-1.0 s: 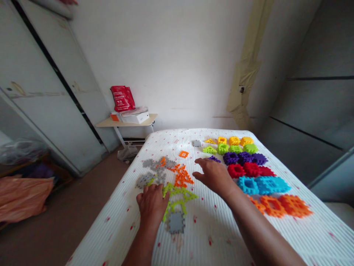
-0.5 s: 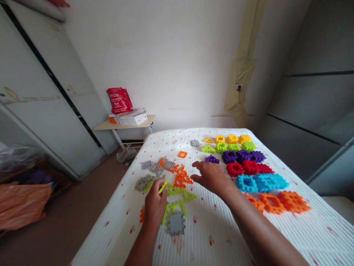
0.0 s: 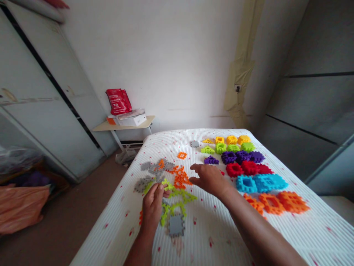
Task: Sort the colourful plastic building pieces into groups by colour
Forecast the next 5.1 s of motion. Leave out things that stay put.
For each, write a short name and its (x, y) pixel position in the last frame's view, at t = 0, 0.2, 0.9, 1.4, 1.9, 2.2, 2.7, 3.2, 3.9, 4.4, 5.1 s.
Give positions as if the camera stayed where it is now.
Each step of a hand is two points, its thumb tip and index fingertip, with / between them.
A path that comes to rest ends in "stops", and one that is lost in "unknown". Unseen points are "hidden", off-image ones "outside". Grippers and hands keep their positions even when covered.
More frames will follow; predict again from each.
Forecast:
lime green triangle piece: (165, 186) (164, 187) (166, 189) (166, 192) (168, 192) (169, 194) (169, 194) (205, 147) (204, 148) stops
left hand: (162, 185)/(166, 186) (159, 185)/(165, 191) (165, 187)/(163, 189) (163, 186)/(164, 193) (165, 186)/(168, 186) (166, 187)/(169, 186) (164, 186)/(168, 184) (158, 185)/(161, 184) (162, 187)/(164, 186) (171, 197)/(173, 192) (175, 194)/(171, 195)
right hand: (193, 179)/(192, 169) (188, 181)/(185, 172) (180, 187)/(176, 189) (171, 196)/(169, 199) (171, 189)/(167, 188) (173, 191)/(169, 190) (174, 191)/(171, 190) (210, 148)/(208, 144) (208, 147)/(208, 145) (194, 165)/(193, 160) (192, 169)/(190, 165)

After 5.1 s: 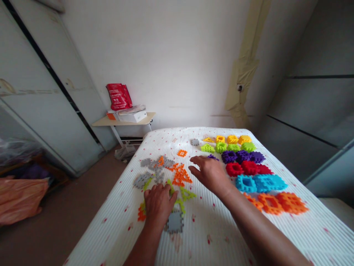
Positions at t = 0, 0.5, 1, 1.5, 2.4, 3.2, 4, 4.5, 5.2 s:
lime green triangle piece: (172, 189) (173, 188) (176, 184) (178, 183) (189, 168) (205, 146) (208, 148) stops
lime green triangle piece: (187, 195) (187, 195) (187, 195) (187, 195) (187, 195) (187, 195) (187, 195) (188, 195) (186, 186)
left hand: (174, 191)/(170, 192) (173, 193)/(171, 191) (169, 189)/(173, 190) (172, 188)/(175, 188) (173, 189)/(175, 185) (179, 198)/(180, 197) (178, 198)/(187, 194) (185, 199)/(184, 197) (179, 190)/(186, 189)
right hand: (192, 167)/(191, 163) (191, 168)/(190, 165) (189, 177)/(186, 174) (183, 187)/(180, 183) (192, 171)/(187, 162) (208, 147)/(208, 143) (194, 181)/(194, 175) (195, 180)/(194, 173) (193, 182)/(186, 182)

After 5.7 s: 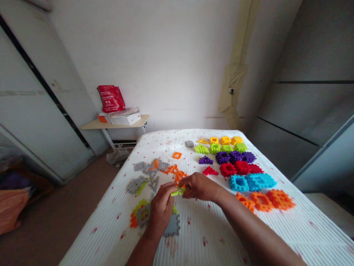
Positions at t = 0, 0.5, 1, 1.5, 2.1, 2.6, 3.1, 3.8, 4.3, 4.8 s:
lime green triangle piece: (178, 192) (179, 191) (179, 189) (179, 189) (206, 147) (201, 145) (200, 147) (202, 149) stops
grey square grid piece: (143, 215) (143, 215) (143, 215) (143, 215) (143, 215) (143, 215) (143, 215) (144, 213) (144, 212) (156, 214)
left hand: (171, 195)/(178, 191) (176, 197)/(179, 194) (174, 196)/(176, 193) (174, 196)/(176, 193) (170, 193)/(172, 192) (169, 193)/(172, 191) (169, 193)/(172, 192) (145, 200)/(148, 198) (142, 216)/(143, 205) (144, 214)/(147, 205)
right hand: (185, 197)/(180, 191) (185, 197)/(181, 188) (183, 196)/(177, 180) (182, 196)/(178, 187) (209, 149)/(208, 143) (202, 147)/(203, 143) (201, 147)/(202, 144) (196, 165)/(193, 156) (171, 249)/(172, 246) (183, 210)/(180, 211)

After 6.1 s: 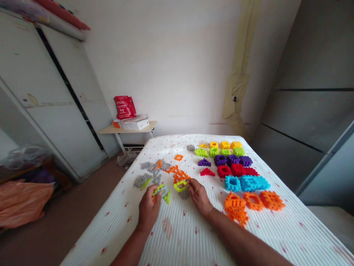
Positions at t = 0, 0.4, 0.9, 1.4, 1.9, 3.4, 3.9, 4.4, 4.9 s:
lime green square frame piece: (181, 185) (188, 189) (191, 192) (190, 188) (190, 187) (214, 149) stops
lime green square grid piece: (161, 190) (170, 183) (172, 188) (172, 188) (173, 188) (172, 185) (175, 183) (180, 188) (210, 151)
orange square grid piece: (154, 198) (147, 200) stops
grey square grid piece: (163, 192) hidden hidden hidden hidden hidden hidden hidden (173, 185)
left hand: (159, 192)/(158, 189) (168, 187)/(170, 188) (168, 195)/(174, 186) (169, 194)/(173, 185) (174, 192)/(171, 185) (170, 191)/(169, 182) (172, 191)/(171, 178) (177, 196)/(175, 180) (174, 191)/(170, 178)
right hand: (189, 186)/(185, 186) (193, 182)/(191, 185) (193, 198)/(191, 184) (197, 185)/(196, 182) (190, 194)/(195, 187) (214, 148)/(214, 145) (197, 170)/(190, 161) (185, 196)/(179, 184) (212, 159)/(208, 150)

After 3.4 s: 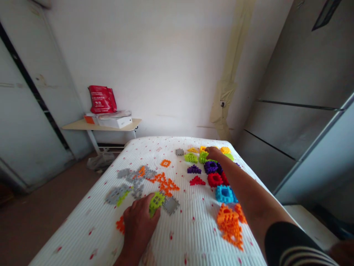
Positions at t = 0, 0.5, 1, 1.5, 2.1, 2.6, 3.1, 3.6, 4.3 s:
lime green square grid piece: (157, 201) (162, 199) (168, 205) (202, 158) (216, 156) stops
lime green triangle piece: hidden (152, 213) (152, 213) (152, 213) (152, 213) (147, 212) (147, 214) (150, 217) (164, 194)
left hand: (155, 207)/(153, 194) (157, 207)/(157, 191) (163, 214)/(161, 194) (160, 208)/(155, 192) (158, 207)/(154, 192) (148, 204)/(147, 193) (146, 212)/(146, 204) (146, 208)/(148, 208) (163, 191)/(158, 184)
right hand: (204, 153)/(205, 151) (188, 181)/(180, 170) (174, 214)/(166, 199) (204, 167)/(200, 157) (215, 151)/(215, 149) unknown

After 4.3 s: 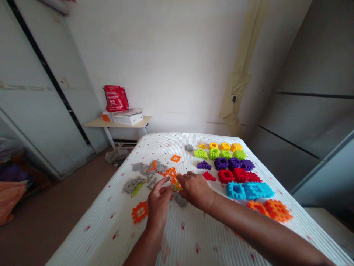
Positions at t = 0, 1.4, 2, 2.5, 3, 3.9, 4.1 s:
lime green triangle piece: (176, 188) (199, 152) stops
lime green triangle piece: (138, 189) (138, 189) (138, 187) (142, 186) (144, 190) (150, 189) (149, 185)
left hand: (175, 184)/(169, 177) (154, 185)/(155, 181) (135, 191)/(136, 184) (140, 190)/(143, 179) (140, 193)/(146, 182) (144, 188)/(147, 185) (145, 188)/(146, 183)
right hand: (181, 190)/(179, 183) (201, 153)/(197, 148) (179, 168)/(176, 158) (162, 186)/(162, 181) (163, 186)/(164, 187) (164, 186)/(163, 185) (163, 185)/(162, 185)

